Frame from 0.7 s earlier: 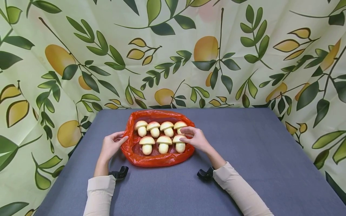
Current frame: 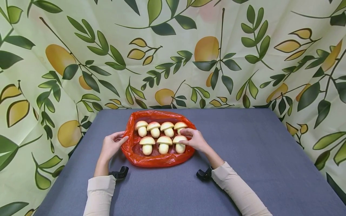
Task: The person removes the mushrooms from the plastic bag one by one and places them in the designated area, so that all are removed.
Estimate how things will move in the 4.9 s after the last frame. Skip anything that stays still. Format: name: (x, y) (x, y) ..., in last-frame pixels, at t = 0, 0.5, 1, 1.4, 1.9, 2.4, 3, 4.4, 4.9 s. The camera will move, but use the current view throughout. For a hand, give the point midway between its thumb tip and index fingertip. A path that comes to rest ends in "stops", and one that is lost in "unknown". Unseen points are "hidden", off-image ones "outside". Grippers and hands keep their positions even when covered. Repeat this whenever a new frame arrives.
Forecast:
toy mushroom: (180, 143) (179, 145) (179, 145) (179, 143) (181, 141) (188, 138) (195, 135) (205, 128) (205, 130)
right hand: (181, 138) (181, 141) (180, 142) (180, 140) (182, 137) (190, 135) (197, 132) (208, 125) (208, 126)

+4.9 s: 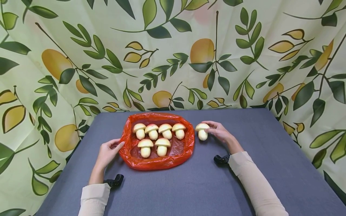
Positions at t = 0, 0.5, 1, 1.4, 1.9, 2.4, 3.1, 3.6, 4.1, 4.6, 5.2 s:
right hand: (205, 127) (207, 126) (207, 127) (206, 128) (205, 128) (207, 126) (208, 119) (200, 122) (192, 129) (181, 137) (168, 141)

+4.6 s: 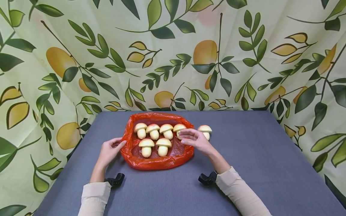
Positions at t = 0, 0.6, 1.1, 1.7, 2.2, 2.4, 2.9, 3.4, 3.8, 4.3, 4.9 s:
toy mushroom: (163, 146) (163, 146) (162, 147) (161, 148) (162, 148) (163, 148) (166, 146) (167, 146) (174, 147) (186, 144) (199, 141)
right hand: (182, 137) (169, 141) (165, 144) (163, 146) (163, 145) (164, 145) (167, 143) (169, 143) (175, 142) (189, 140) (203, 137)

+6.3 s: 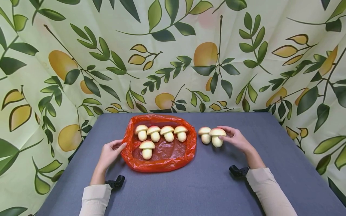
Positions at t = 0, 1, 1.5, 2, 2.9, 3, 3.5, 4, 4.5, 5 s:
right hand: (220, 133) (225, 131) (224, 131) (223, 131) (222, 131) (222, 131) (223, 130) (224, 125) (220, 123) (213, 124)

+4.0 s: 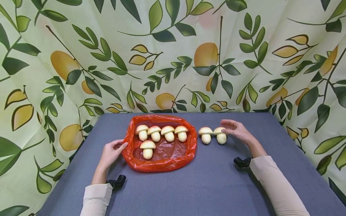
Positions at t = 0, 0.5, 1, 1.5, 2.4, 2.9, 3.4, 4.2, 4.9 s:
right hand: (224, 125) (221, 123) (214, 124) (204, 130) (186, 142) (175, 145) (166, 147) (155, 146) (150, 146)

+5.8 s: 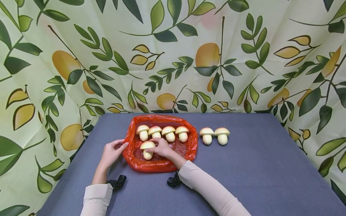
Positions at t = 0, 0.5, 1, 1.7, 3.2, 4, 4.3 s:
toy mushroom: (148, 149) (148, 150) (149, 148) (154, 146) (172, 149) (183, 146) (187, 146)
right hand: (147, 148) (147, 148) (149, 145) (154, 143) (172, 147) (185, 143) (188, 143)

